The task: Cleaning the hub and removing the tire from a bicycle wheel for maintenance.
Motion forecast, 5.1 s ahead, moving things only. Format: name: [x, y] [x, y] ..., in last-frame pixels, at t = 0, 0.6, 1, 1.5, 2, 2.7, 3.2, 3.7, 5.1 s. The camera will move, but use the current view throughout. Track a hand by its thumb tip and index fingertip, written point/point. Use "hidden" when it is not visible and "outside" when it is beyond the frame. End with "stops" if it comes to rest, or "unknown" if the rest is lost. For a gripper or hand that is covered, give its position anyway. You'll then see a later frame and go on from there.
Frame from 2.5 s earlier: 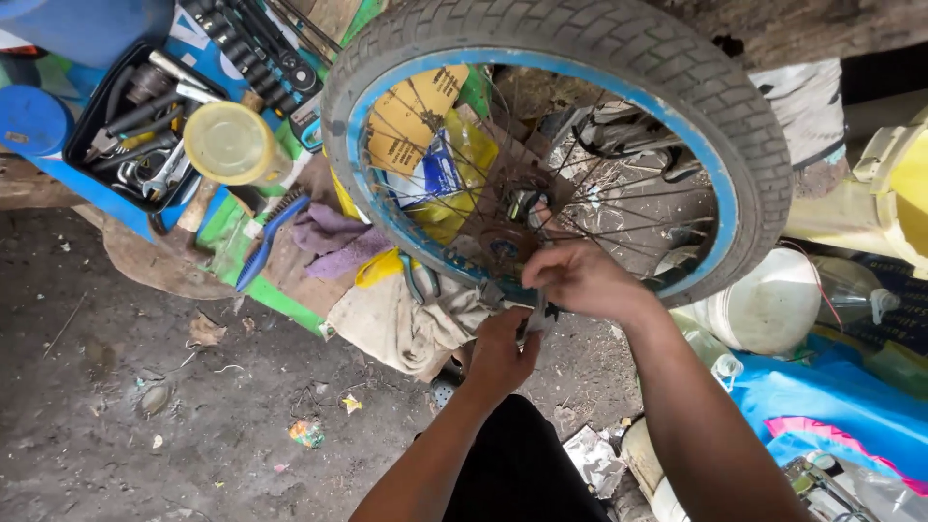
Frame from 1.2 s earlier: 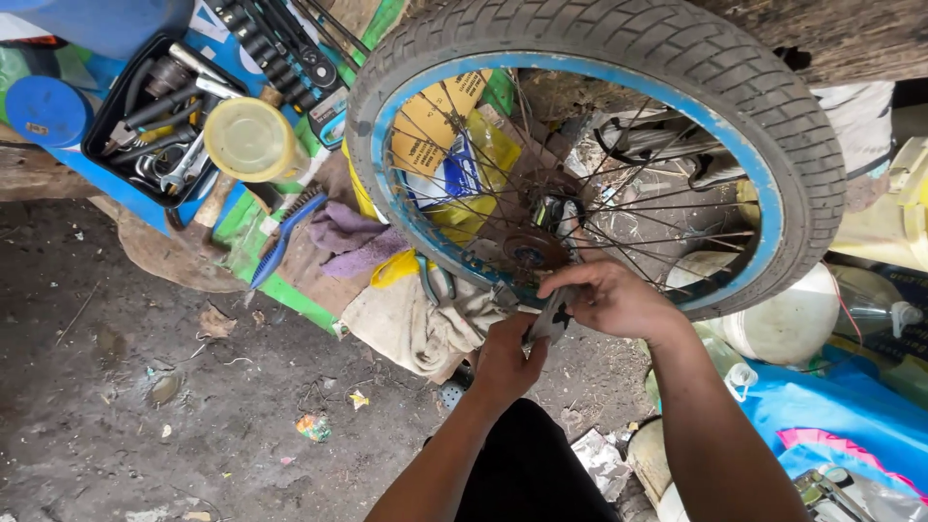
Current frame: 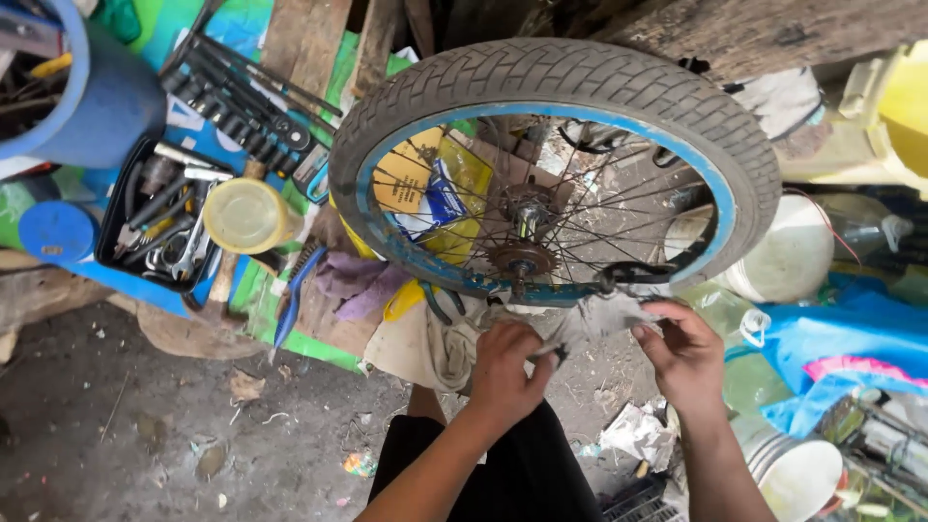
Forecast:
small dirty grey rag: [597, 319] [558, 313] [562, 297] [569, 297] [593, 325] [594, 330] [564, 309] [554, 334] [595, 397]
left hand: [548, 351]/[539, 357] [575, 368]/[559, 335] [573, 354]/[563, 330] [590, 356]/[580, 335] [598, 360]/[590, 329] [604, 361]/[601, 332] [580, 363]/[573, 338] [559, 389]/[570, 386] [505, 391]/[501, 386]
right hand: [632, 330]/[646, 302] [577, 307]/[558, 289] [577, 269]/[557, 264] [585, 269]/[573, 257] [591, 278]/[560, 280] [569, 286]/[560, 292] [567, 282]/[544, 271] [608, 342]/[580, 318] [595, 399]/[597, 372]

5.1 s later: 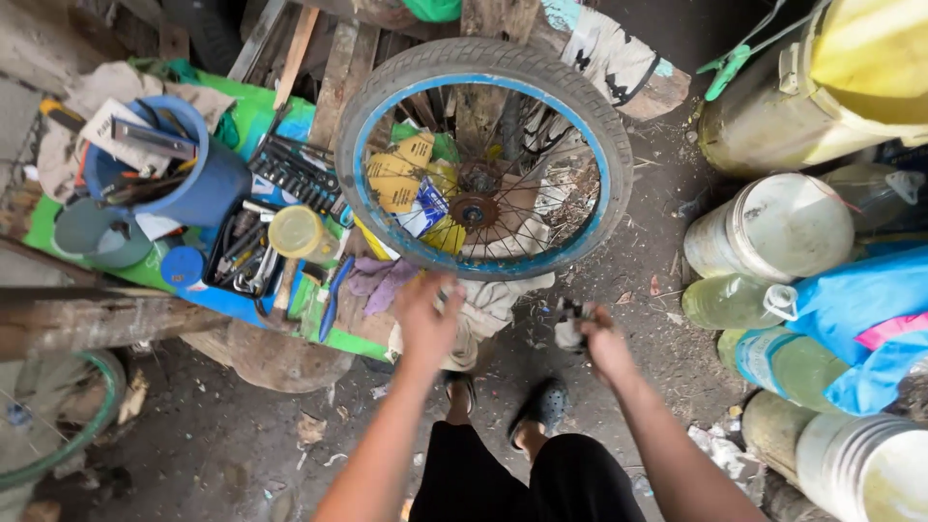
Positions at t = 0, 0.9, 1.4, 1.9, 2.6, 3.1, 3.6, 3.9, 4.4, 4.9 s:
bicycle wheel with blue rim: [483, 162] [477, 162] [485, 165] [486, 166] [479, 174] [488, 183] [488, 179] [492, 181] [497, 174] [506, 179]
small dirty grey rag: [571, 326] [604, 144] [584, 230] [595, 238] [562, 272] [447, 285] [445, 290] [420, 272] [357, 210] [364, 237]
left hand: [465, 289]/[463, 288] [489, 78]/[479, 53] [479, 78]/[473, 54] unknown
right hand: [569, 326]/[571, 306] [592, 157]/[602, 145] [573, 235]/[586, 243] [582, 243]/[593, 237] [551, 274]/[568, 275] [436, 286]/[440, 283] [454, 297]/[450, 293] [418, 277]/[419, 273] [360, 207]/[369, 194] [355, 245]/[360, 234]

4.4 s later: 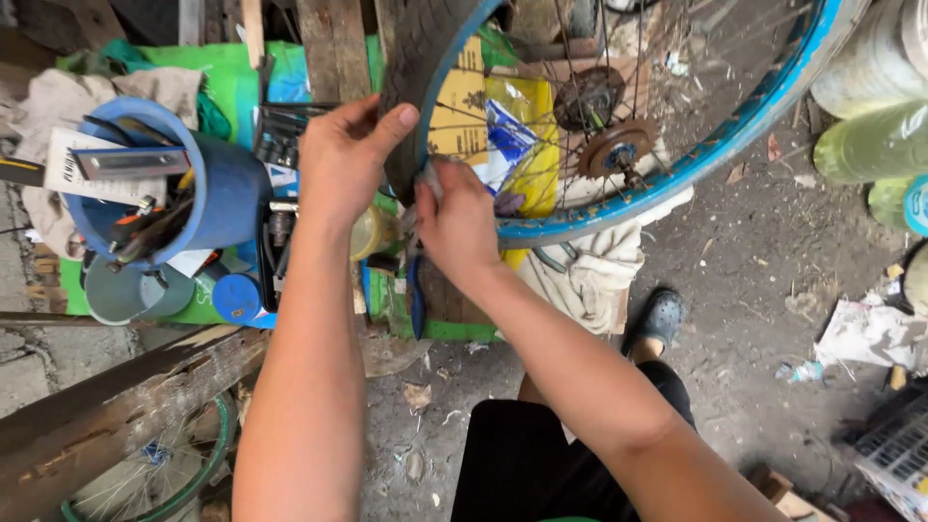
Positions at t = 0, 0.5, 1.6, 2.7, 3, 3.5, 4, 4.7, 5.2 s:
bicycle wheel with blue rim: [609, 65] [623, 70] [621, 66] [596, 65] [592, 58] [607, 64] [607, 64] [607, 64] [565, 78]
small dirty grey rag: [425, 188] [439, 217] outside [618, 10] [736, 10] [708, 153] [500, 223] [655, 287] outside
left hand: [410, 109]/[379, 95] [415, 109]/[387, 102] [413, 123]/[389, 111] [397, 110]/[373, 101] [390, 110]/[362, 100] [447, 280]/[418, 270] [432, 290]/[435, 319] [625, 107]/[604, 81] outside
right hand: [428, 183]/[433, 159] [430, 232]/[432, 216] outside outside outside/[776, 7] [671, 192]/[685, 162] [464, 244]/[479, 224] [669, 267]/[658, 264] outside

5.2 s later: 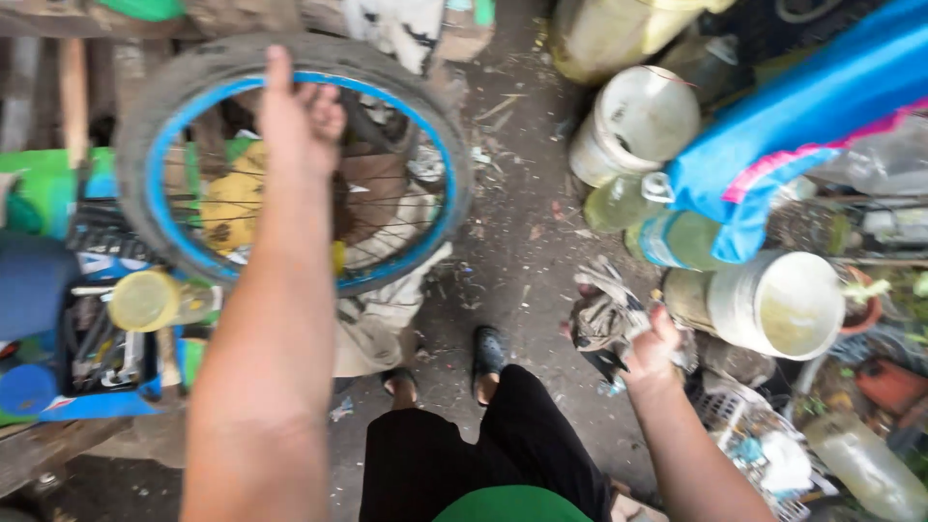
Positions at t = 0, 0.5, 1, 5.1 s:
bicycle wheel with blue rim: [297, 167] [294, 168] [294, 301] hidden
small dirty grey rag: [606, 312] [619, 321] [633, 412] [375, 241]
left hand: [278, 48]/[294, 61] [288, 45]/[310, 67] [189, 292]/[211, 265] unknown
right hand: [649, 313]/[613, 281] [637, 328]/[607, 296] [641, 410]/[634, 389] [376, 239]/[382, 241]

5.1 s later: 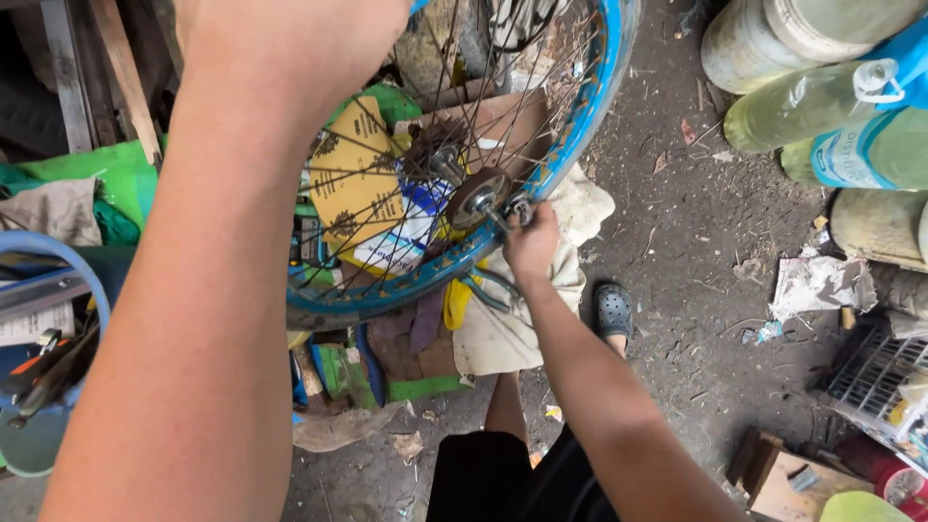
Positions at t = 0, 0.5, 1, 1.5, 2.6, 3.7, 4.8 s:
bicycle wheel with blue rim: hidden hidden [422, 114] [441, 127] [440, 130] [428, 142] [427, 127]
small dirty grey rag: [519, 215] [524, 208] [535, 219] [468, 262] [299, 178] outside [333, 293]
right hand: [520, 212]/[529, 213] [512, 221]/[518, 214] [519, 232]/[528, 213] [452, 269]/[466, 256] [283, 145]/[290, 137] outside [345, 298]/[334, 278]

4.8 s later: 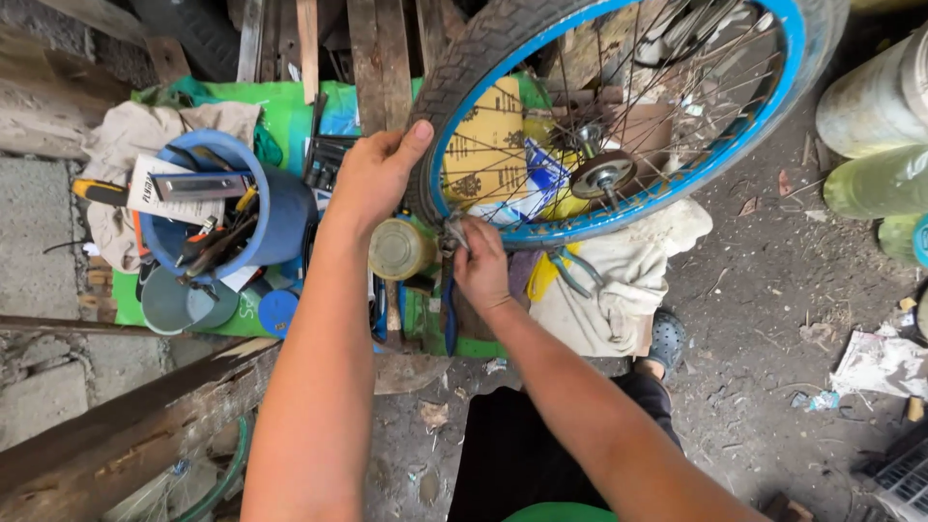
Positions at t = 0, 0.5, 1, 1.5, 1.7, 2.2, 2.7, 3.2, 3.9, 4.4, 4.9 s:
bicycle wheel with blue rim: [616, 94] [612, 102] [595, 116] stops
small dirty grey rag: [455, 232] [443, 190] [517, 237] [507, 239] [501, 238] [520, 242] [545, 244] [552, 249] [555, 260] [556, 243] [578, 236]
left hand: [441, 120]/[416, 139] [428, 124]/[421, 143] [417, 124]/[410, 136] [423, 123]/[419, 142] [426, 123]/[422, 142] [425, 122]/[420, 146] [427, 121]/[425, 137] [423, 123]/[422, 144] [421, 121]/[405, 160] [424, 121]/[419, 127] [420, 121]/[408, 163]
right hand: [463, 239]/[461, 219] [445, 203]/[452, 183] [532, 254]/[510, 232] [498, 255]/[507, 246] [505, 257]/[495, 236] [516, 261]/[519, 266] [538, 262]/[539, 244] [554, 271]/[544, 233] [546, 268]/[547, 259] [562, 266]/[552, 228] [576, 255]/[583, 256]

